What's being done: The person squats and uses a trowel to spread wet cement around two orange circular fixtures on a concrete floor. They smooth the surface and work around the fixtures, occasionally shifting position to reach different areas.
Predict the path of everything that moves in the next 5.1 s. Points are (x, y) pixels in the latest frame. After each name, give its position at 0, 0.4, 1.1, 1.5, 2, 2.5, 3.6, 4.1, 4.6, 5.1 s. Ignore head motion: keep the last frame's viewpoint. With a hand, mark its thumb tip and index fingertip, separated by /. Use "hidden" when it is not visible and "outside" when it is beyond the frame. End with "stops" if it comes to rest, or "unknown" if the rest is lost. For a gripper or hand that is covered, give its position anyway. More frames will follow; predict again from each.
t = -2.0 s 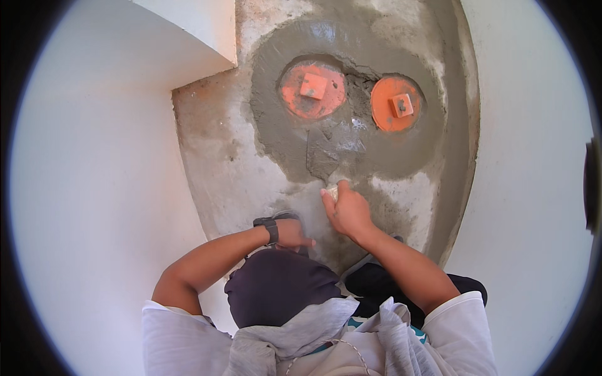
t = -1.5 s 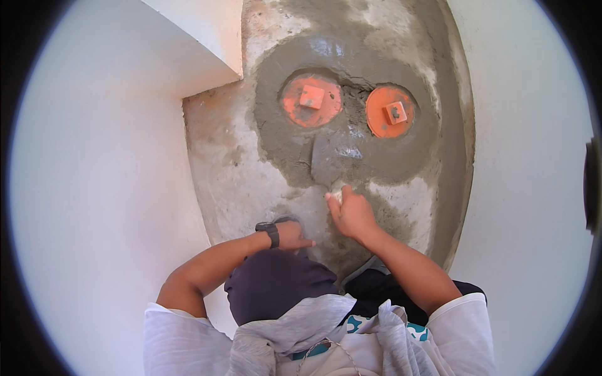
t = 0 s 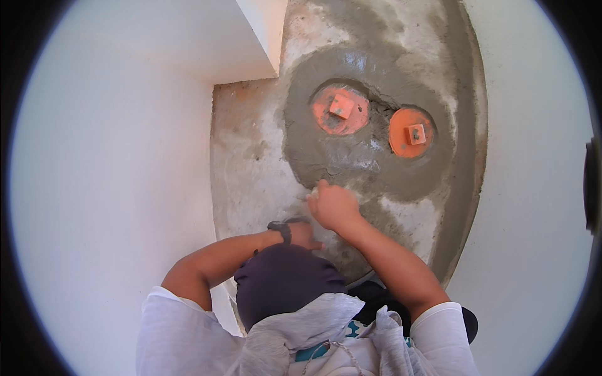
pointed trowel with wooden handle: (312, 173) (269, 155) (262, 93) (258, 126) (271, 161) (314, 189) (331, 192) (353, 197) (378, 194) (383, 188)
left hand: (323, 245)/(298, 252) (324, 245)/(300, 250) (324, 245)/(322, 246) (322, 247)/(309, 255) (323, 242)/(306, 246) (318, 248)/(295, 255) stops
right hand: (312, 199)/(325, 193) (276, 171)/(288, 181) (248, 113)/(245, 124) (249, 150)/(247, 158) (268, 187)/(269, 195) (319, 208)/(320, 212) (347, 208)/(349, 211) (371, 212)/(372, 215) (395, 210)/(396, 212) (386, 218)/(397, 220)

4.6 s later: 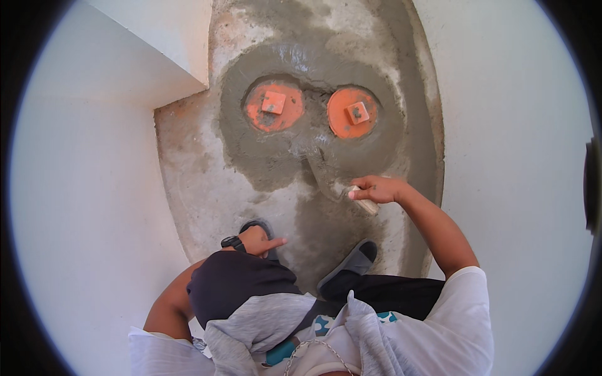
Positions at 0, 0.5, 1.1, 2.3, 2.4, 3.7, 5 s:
pointed trowel with wooden handle: (330, 181) (334, 174) (314, 167) (277, 176) (274, 177) (266, 183) (297, 166)
right hand: (350, 194)/(354, 196) (342, 204)/(356, 203) (306, 187)/(319, 192) (269, 201)/(285, 203) (267, 202)/(283, 204) (272, 207)/(288, 202) (299, 190)/(314, 188)

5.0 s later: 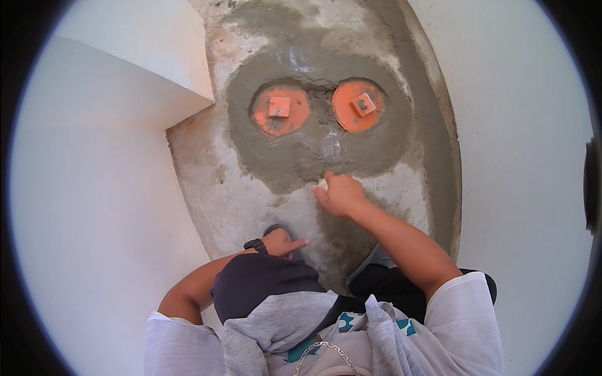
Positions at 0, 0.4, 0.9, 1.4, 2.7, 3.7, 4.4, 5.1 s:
pointed trowel with wooden handle: (311, 165) (334, 162) (341, 168) (375, 163) (407, 154) (407, 158) (400, 161) (324, 162)
right hand: (316, 188)/(331, 185) (341, 184)/(354, 183) (344, 194)/(358, 196) (377, 186)/(388, 191) (416, 173)/(426, 176) (414, 178)/(424, 180) (406, 184)/(416, 186) (338, 197)/(351, 184)

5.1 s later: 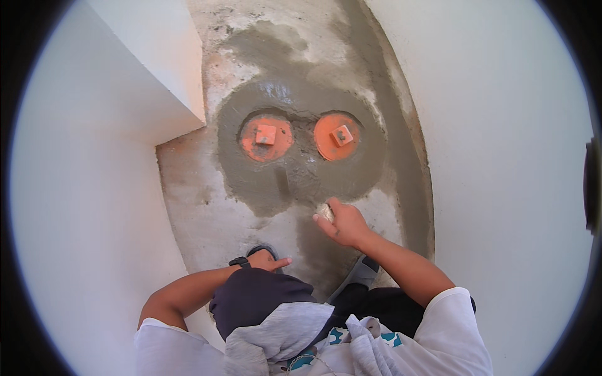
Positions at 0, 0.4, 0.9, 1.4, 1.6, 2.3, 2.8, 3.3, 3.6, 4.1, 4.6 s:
pointed trowel with wooden handle: (306, 187) (332, 133) (307, 141) (297, 168) (288, 175) (274, 177) (264, 179) (258, 171) (252, 169) (252, 166) (248, 164)
right hand: (318, 219)/(330, 208) (332, 157)/(344, 152) (334, 167)/(340, 153) (316, 173)/(327, 166) (306, 185)/(319, 183) (290, 179)/(300, 178) (278, 176)/(294, 176) (272, 166)/(292, 175) (266, 167)/(280, 168) (268, 162)/(284, 167) (264, 162)/(280, 169)

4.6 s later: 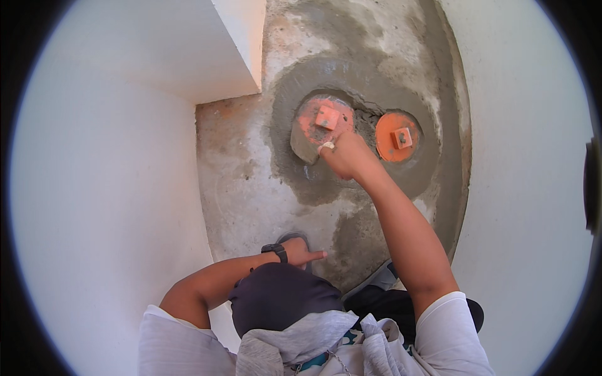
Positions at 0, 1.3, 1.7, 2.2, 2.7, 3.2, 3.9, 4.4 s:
pointed trowel with wooden handle: (305, 147) (332, 157) (333, 164) (345, 161) (343, 161) (349, 165) (358, 158) (357, 149)
right hand: (324, 149)/(338, 161) (352, 157)/(364, 153) (354, 162)/(366, 159) (369, 162)/(379, 157) (368, 161)/(376, 155) (373, 164)/(379, 158) (380, 154)/(386, 145) (382, 148)/(389, 139)

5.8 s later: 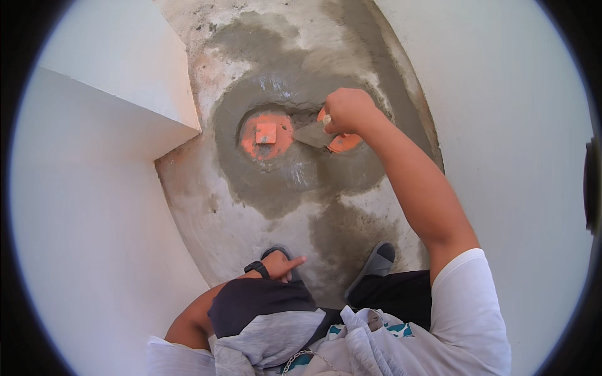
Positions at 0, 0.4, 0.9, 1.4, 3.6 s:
pointed trowel with wooden handle: (315, 135) (341, 115) (366, 120) (383, 123) (421, 148)
left hand: (304, 259)/(286, 278) (298, 247)/(283, 265) (460, 46)/(453, 71) (345, 60)/(329, 78) (199, 137)/(206, 131)
right hand: (336, 132)/(338, 123) (365, 122)/(378, 113) (420, 122)/(429, 131) (408, 124)/(417, 125) (432, 153)/(441, 157)

